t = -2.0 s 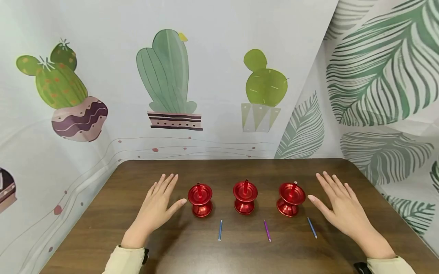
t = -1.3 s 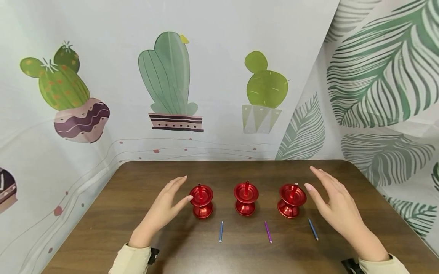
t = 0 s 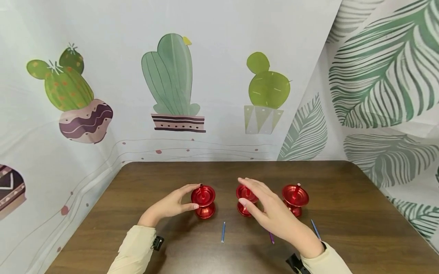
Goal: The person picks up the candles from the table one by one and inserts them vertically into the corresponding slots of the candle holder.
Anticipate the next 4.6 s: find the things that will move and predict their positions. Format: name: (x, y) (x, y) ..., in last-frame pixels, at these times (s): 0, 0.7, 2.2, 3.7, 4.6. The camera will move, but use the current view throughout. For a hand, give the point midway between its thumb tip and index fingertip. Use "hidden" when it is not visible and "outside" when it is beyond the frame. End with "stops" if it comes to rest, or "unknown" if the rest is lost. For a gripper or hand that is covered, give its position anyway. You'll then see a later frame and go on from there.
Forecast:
thin blue candle: (224, 232) (224, 232) (224, 232) (219, 222) (202, 180)
right hand: (240, 193) (223, 202) (223, 229) (224, 223) (203, 182)

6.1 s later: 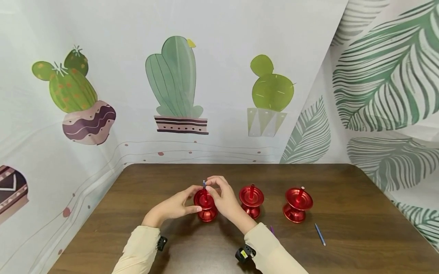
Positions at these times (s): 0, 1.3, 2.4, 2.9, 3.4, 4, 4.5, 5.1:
thin purple candle: (272, 230) (272, 230) (272, 230) (272, 230) (272, 230) (272, 230) (273, 235) (267, 237)
left hand: (204, 200) (219, 192) (250, 196) stops
right hand: (206, 188) (238, 182) (271, 196) (268, 206) (267, 215) (269, 231) (273, 239) (274, 240)

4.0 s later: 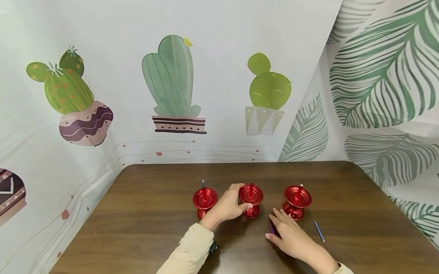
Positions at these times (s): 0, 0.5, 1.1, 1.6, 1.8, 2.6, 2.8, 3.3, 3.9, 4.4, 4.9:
thin purple candle: (274, 230) (272, 232) (267, 235) (266, 213) (264, 203) (253, 176) (252, 178) stops
right hand: (268, 229) (272, 237) (273, 238) (270, 217) (268, 208) (254, 178) (253, 180) (252, 182) stops

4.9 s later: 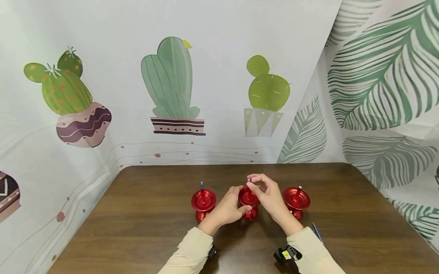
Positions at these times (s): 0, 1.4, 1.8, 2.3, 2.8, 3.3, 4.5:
thin blue candle: (318, 232) (318, 232) (318, 232) (318, 232) (316, 229) (317, 228) (303, 184)
left hand: (248, 198) (284, 203) (295, 199) stops
right hand: (249, 184) (300, 193) (315, 206) (315, 227) (318, 234) (326, 230) (304, 183)

